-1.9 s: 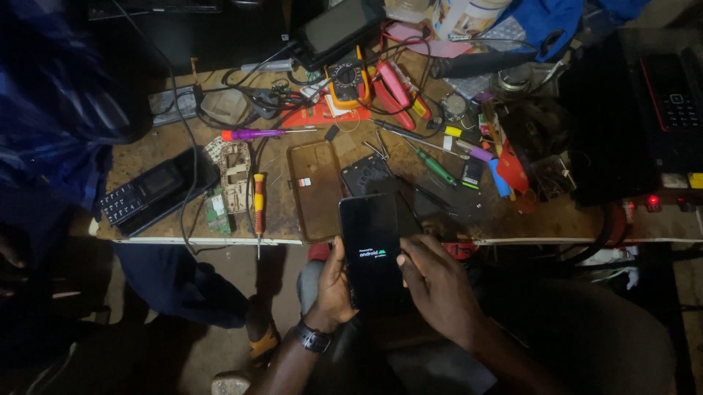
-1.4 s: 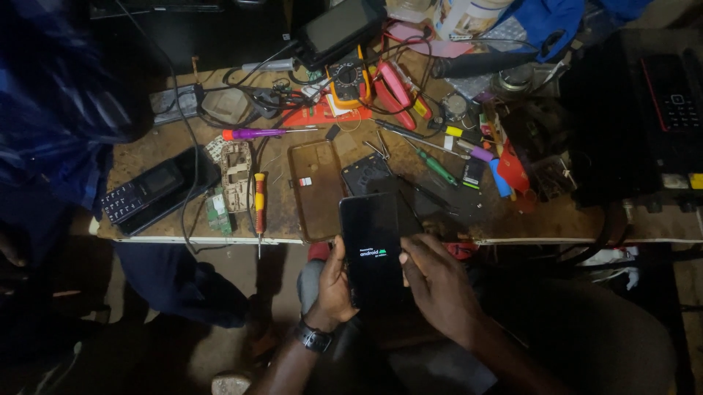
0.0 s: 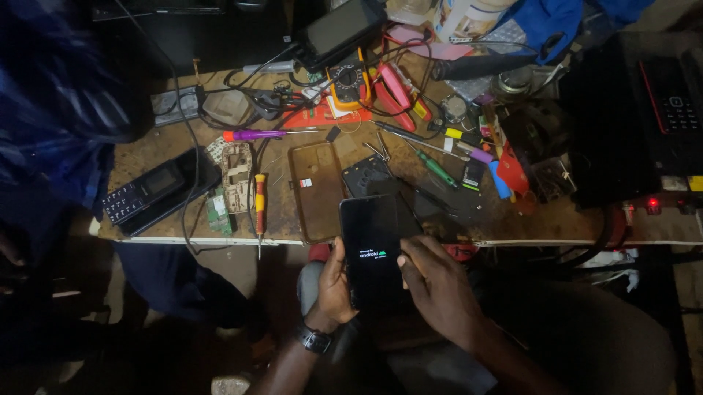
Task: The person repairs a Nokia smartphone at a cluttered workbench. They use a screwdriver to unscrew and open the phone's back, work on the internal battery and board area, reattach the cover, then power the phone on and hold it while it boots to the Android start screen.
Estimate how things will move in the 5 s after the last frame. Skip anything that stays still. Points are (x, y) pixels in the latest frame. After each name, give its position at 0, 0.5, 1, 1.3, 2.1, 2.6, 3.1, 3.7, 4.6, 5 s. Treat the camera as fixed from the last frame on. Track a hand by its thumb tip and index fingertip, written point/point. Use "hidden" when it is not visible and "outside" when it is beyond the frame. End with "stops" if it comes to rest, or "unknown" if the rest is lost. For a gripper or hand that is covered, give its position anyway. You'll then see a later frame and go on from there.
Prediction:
black Nokia smartphone: (372, 255) (372, 255) (377, 260) (381, 277) (444, 293) (437, 290) (430, 286) (322, 257) stops
left hand: (338, 240)/(374, 241) (336, 240)/(372, 238) (344, 243)/(388, 247) (346, 257)/(377, 240) (414, 271)/(442, 268) unknown
right hand: (403, 259)/(398, 245) (401, 260)/(398, 243) (411, 264)/(402, 256) (413, 271)/(416, 298) unknown

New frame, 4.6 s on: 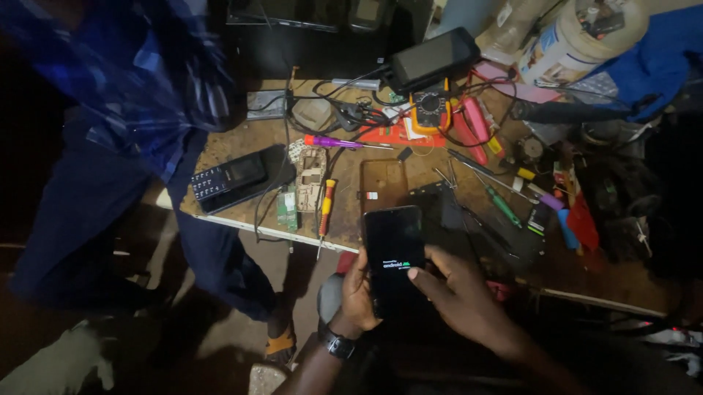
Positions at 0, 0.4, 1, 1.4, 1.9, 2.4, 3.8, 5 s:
right hand: (411, 269)/(404, 270) (419, 275)/(402, 257) (415, 274)/(401, 260) (416, 275)/(404, 264) (415, 275)/(411, 273) (419, 262)/(426, 290) stops

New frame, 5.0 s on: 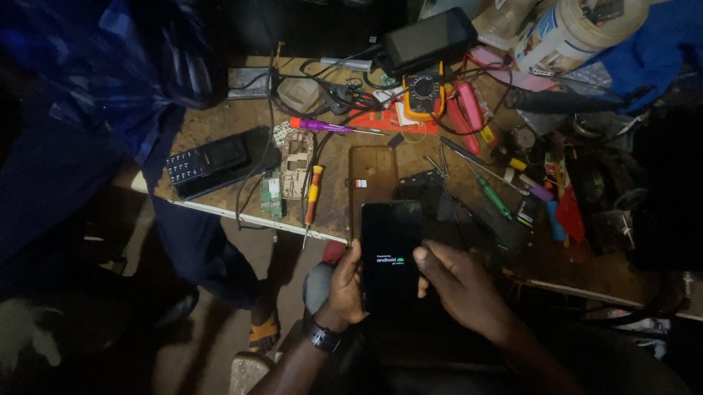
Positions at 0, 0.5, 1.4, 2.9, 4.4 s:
right hand: (418, 251)/(418, 283) (414, 258)/(408, 260) (415, 258)/(413, 274) (422, 255)/(415, 267) (420, 255)/(416, 264)

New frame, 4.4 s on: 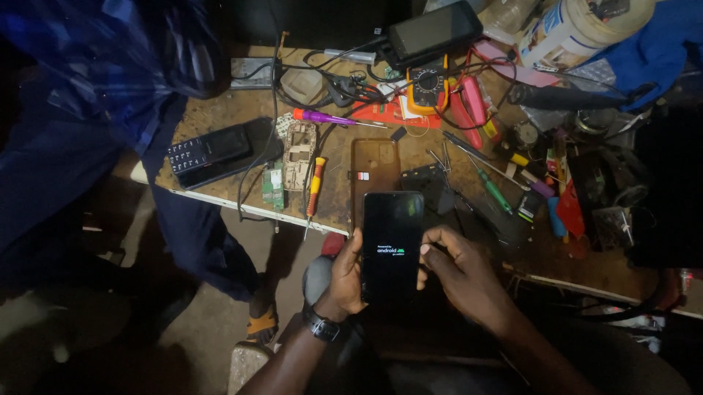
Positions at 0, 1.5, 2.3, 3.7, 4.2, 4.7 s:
black Nokia smartphone: (391, 250) (397, 255) (406, 261) stops
left hand: (357, 232)/(386, 240) (366, 233)/(411, 240) (374, 238)/(422, 247) stops
right hand: (423, 248)/(419, 257) (450, 226)/(439, 213) (452, 216)/(444, 198) stops

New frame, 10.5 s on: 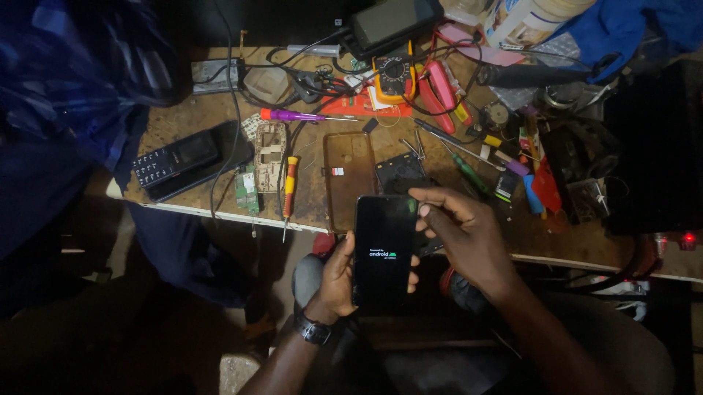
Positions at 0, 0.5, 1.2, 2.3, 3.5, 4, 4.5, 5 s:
black Nokia smartphone: (383, 255) (383, 255) (383, 254) (387, 257) (394, 263) (376, 249) (363, 237) (362, 235)
left hand: (350, 232)/(399, 239) (350, 235)/(399, 242) (350, 233)/(398, 241) (359, 235)/(401, 239) (371, 244)/(415, 245) (344, 238)/(392, 238) (329, 226)/(364, 215) (325, 225)/(348, 214)
right hand: (426, 209)/(414, 193) (427, 209)/(415, 194) (426, 208)/(416, 193) (397, 224)/(420, 195) (404, 206)/(419, 208) (444, 205)/(431, 204) (410, 248)/(405, 254) (402, 248)/(395, 250)

